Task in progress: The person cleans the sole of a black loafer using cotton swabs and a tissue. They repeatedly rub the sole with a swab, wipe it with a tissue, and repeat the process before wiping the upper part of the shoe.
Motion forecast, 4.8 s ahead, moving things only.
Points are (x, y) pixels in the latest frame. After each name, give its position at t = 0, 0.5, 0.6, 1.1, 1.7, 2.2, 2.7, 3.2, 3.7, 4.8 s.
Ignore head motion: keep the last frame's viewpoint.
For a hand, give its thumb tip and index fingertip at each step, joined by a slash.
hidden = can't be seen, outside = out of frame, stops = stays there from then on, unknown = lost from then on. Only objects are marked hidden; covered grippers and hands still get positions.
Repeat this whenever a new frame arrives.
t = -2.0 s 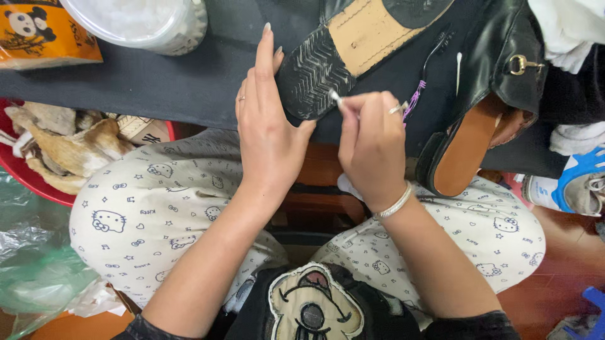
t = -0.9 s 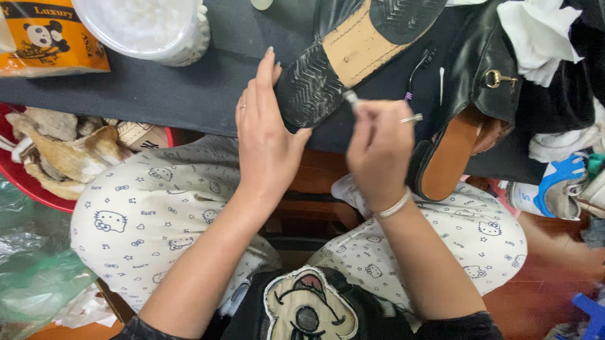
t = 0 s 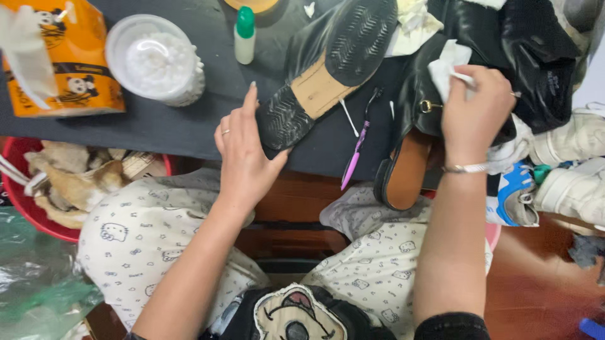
crumpled white tissue: (451, 68) (375, 118) (351, 108) (284, 102) (293, 104) (325, 87) (271, 98) (295, 94) (287, 116) (284, 121)
black loafer with tan and black sole: (324, 83) (327, 86) (322, 86) (326, 80) (327, 83) (306, 92) (321, 85) (322, 82) (317, 79) (315, 88)
left hand: (286, 154)/(249, 89) (284, 162)/(250, 95) (283, 161)/(250, 100) (278, 151)/(258, 107) stops
right hand: (450, 86)/(455, 72) (399, 112)/(400, 106) (372, 118)/(374, 110) (289, 130)/(277, 102) (301, 144)/(285, 125) (346, 91)/(344, 69) (301, 128)/(275, 94) (317, 121)/(307, 99) (312, 117)/(314, 100) (303, 137)/(294, 123)

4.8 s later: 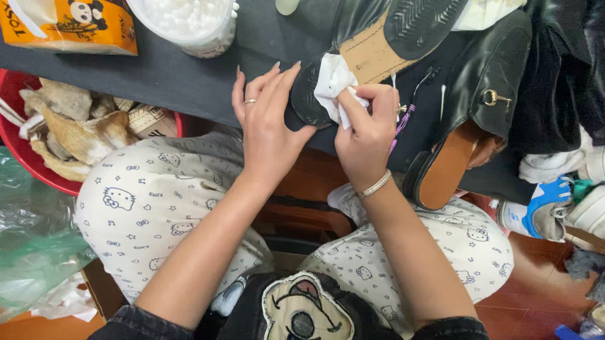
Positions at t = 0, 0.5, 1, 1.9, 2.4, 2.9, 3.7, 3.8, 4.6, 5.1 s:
white cotton swab: hidden hidden hidden hidden hidden hidden hidden hidden (363, 128) (432, 126)
crumpled white tissue: (337, 87) (349, 82) (355, 87) (381, 95) (411, 88) outside outside stops
clear plastic tub of cotton swabs: (185, 14) (185, 14) (185, 14) (185, 14) (185, 14) (185, 14) (260, 53) (278, 68) (294, 97) (280, 34)
black loafer with tan and black sole: (372, 51) (401, 28) (397, 41) (380, 54) (395, 65) stops
left hand: (315, 126)/(297, 66) (314, 115)/(305, 71) (345, 109)/(311, 27) (330, 148)/(302, 47) (317, 166)/(304, 59) (333, 160)/(312, 64) (295, 98)/outside (306, 119)/(271, 8) (319, 150)/(293, 29) (308, 82)/outside
right hand: (345, 109)/(339, 91) (355, 105)/(356, 89) (354, 125)/(345, 98) (387, 130)/(370, 111) (408, 106)/(403, 87) (561, 99)/(589, 55) (348, 124)/(353, 104) (339, 123)/(347, 102) (384, 126)/(392, 128) (465, 140)/(462, 125)

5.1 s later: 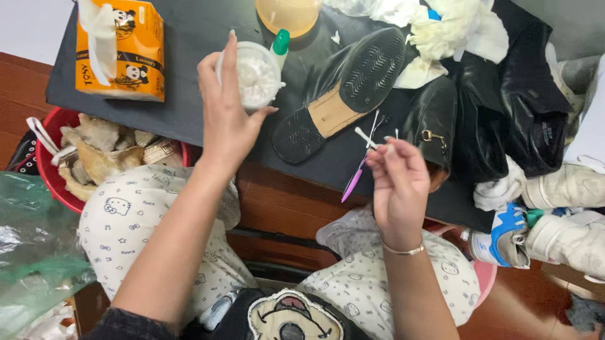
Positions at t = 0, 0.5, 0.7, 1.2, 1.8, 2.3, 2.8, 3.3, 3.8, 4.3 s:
white cotton swab: (369, 140) (344, 167) (316, 152) (307, 152) (312, 142) (309, 136) (311, 136) (308, 139) (307, 142) (307, 132)
clear plastic tub of cotton swabs: (250, 76) (233, 73) stops
black loafer with tan and black sole: (336, 105) (336, 105) (336, 105) (324, 99) stops
left hand: (271, 110)/(234, 31) (277, 169)/(257, 105) (288, 165)/(273, 100) (297, 159)/(281, 105) (294, 159)/(280, 107) (295, 160)/(281, 108) (294, 161)/(281, 109) (295, 162)/(282, 110) stops
right hand: (394, 149)/(391, 138) (363, 171)/(363, 154) (329, 156)/(328, 141) (313, 161)/(312, 151) (318, 151)/(317, 142) (319, 144)/(312, 132) (321, 144)/(314, 131) (323, 149)/(314, 134) (315, 151)/(312, 140) (317, 143)/(315, 134)

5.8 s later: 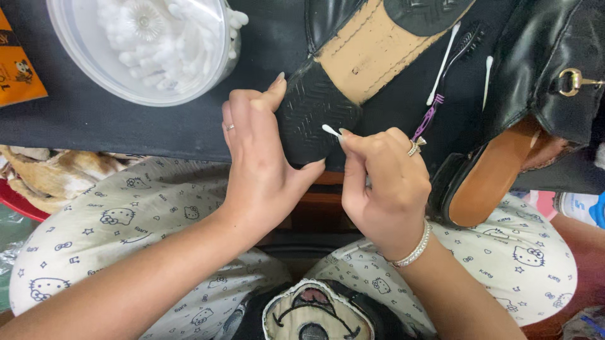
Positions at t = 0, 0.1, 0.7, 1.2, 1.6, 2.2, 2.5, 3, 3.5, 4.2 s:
white cotton swab: (335, 133) (334, 130) (332, 130) (328, 117) (349, 130) (371, 135) (356, 130) (347, 142) (331, 136) (326, 125)
right hand: (352, 145)/(347, 138) (352, 144)/(348, 138) (345, 141)/(337, 131) (348, 130)/(339, 120) (374, 141)/(365, 135) (370, 133)/(375, 138) (355, 122)/(359, 124) (344, 137)/(347, 138) (341, 150)/(341, 148) (345, 143)/(335, 134)

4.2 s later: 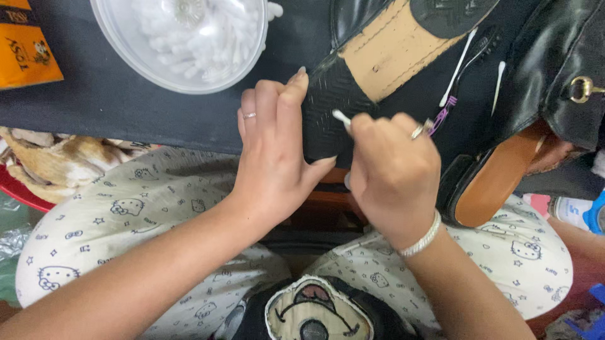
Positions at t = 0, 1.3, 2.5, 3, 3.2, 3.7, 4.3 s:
white cotton swab: (344, 119) (344, 106) hidden hidden hidden hidden (368, 99)
black loafer with tan and black sole: (389, 50) (391, 49) (383, 42) (377, 52) (376, 56) (383, 47) (384, 47)
left hand: (325, 160)/(302, 71) (328, 159)/(306, 75) (328, 144)/(306, 74) (326, 150)/(304, 77) (329, 151)/(308, 75) (331, 144)/(305, 71) (326, 151)/(306, 74)
right hand: (361, 137)/(353, 128) (376, 120)/(363, 112) (353, 113)/(359, 110) (354, 124)/(363, 120) (353, 118)/(360, 120) (342, 72)/(339, 73) (360, 91)/(358, 85)

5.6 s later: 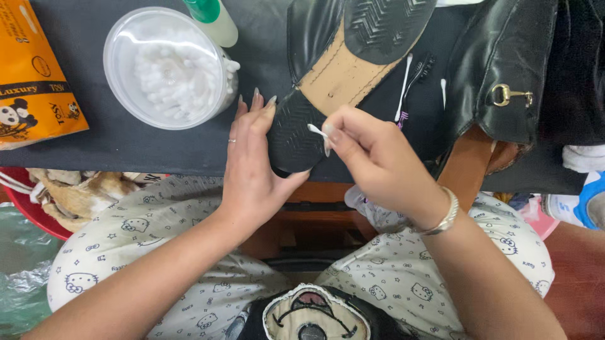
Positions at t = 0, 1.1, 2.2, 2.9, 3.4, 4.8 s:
white cotton swab: (321, 133) (336, 151) (328, 145) (315, 144) (307, 152) (306, 143)
black loafer with tan and black sole: (338, 76) (325, 82) stops
left hand: (306, 165)/(274, 107) (284, 171)/(242, 116) stops
right hand: (330, 137)/(331, 148) (330, 151)/(327, 151) (319, 138)/(321, 144) (305, 138)/(307, 140) (304, 146)/(303, 152) (305, 138)/(300, 141)

